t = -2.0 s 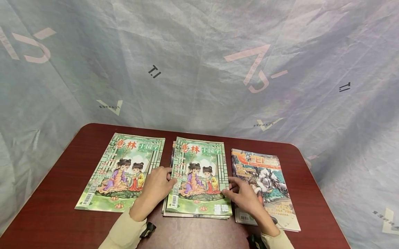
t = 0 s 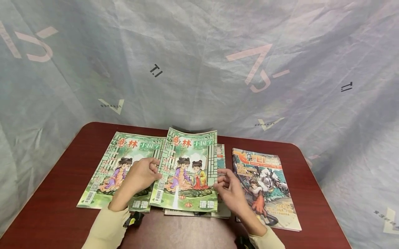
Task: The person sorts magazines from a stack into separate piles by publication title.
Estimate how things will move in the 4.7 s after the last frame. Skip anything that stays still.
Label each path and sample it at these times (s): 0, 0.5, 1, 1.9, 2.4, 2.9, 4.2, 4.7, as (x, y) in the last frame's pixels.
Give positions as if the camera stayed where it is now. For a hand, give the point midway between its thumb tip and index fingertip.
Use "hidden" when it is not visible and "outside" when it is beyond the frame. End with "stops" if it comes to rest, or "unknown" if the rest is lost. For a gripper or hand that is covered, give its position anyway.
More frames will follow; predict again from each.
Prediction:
green magazine with two girls on the cover: (188, 169) (165, 167) (142, 166) (130, 168) stops
left hand: (162, 171) (137, 168) (107, 168) (97, 170) (97, 171) (99, 170) (138, 155) (163, 164)
right hand: (215, 179) (191, 176) (164, 175) (155, 177) (155, 181) (155, 182) (187, 173) (210, 174)

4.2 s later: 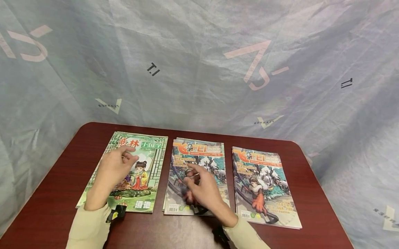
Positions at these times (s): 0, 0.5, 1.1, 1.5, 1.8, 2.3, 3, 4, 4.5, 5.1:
magazine with orange title and fantasy cover: (199, 176) (199, 176) (199, 176) (199, 176) (199, 176) (200, 177) (202, 177) (213, 175) (235, 176) (256, 178)
left hand: (137, 154) (162, 164) (172, 170) (173, 172) (173, 172) (176, 173) (177, 173) (189, 172) (210, 171) (229, 173)
right hand: (186, 172) (210, 173) (222, 180) (223, 182) (223, 182) (225, 183) (226, 179) (237, 175) (261, 179) (284, 180)

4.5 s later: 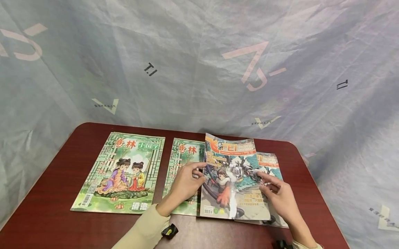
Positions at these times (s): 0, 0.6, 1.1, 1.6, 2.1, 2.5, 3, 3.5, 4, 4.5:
magazine with orange title and fantasy cover: (233, 176) (253, 178) (263, 182) (266, 182) (263, 185) stops
left hand: (207, 172) (226, 174) (237, 177) (240, 177) (239, 180) (239, 181) (239, 181) (239, 181) (231, 177) (212, 172)
right hand: (259, 180) (281, 181) (291, 185) (292, 186) (291, 189) (291, 189) (289, 189) (290, 188) (291, 182) (272, 178)

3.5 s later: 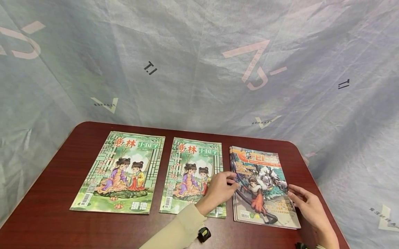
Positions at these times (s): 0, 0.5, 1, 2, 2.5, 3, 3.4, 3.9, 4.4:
left hand: (239, 181) (231, 177) (212, 172) (177, 164) (173, 166) (174, 168) (175, 168) (175, 170) (174, 173)
right hand: (290, 188) (292, 182) (272, 178) (232, 173) (226, 176) (223, 178) stops

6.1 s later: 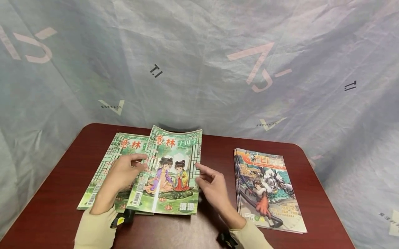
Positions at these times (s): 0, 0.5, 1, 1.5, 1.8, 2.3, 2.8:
green magazine with two girls on the cover: (171, 169) (151, 168) (136, 168) (137, 170) (137, 170) (137, 171) hidden
left hand: (147, 161) (129, 154) (112, 154) (114, 158) stops
right hand: (195, 172) (176, 170) (162, 170) (162, 173) stops

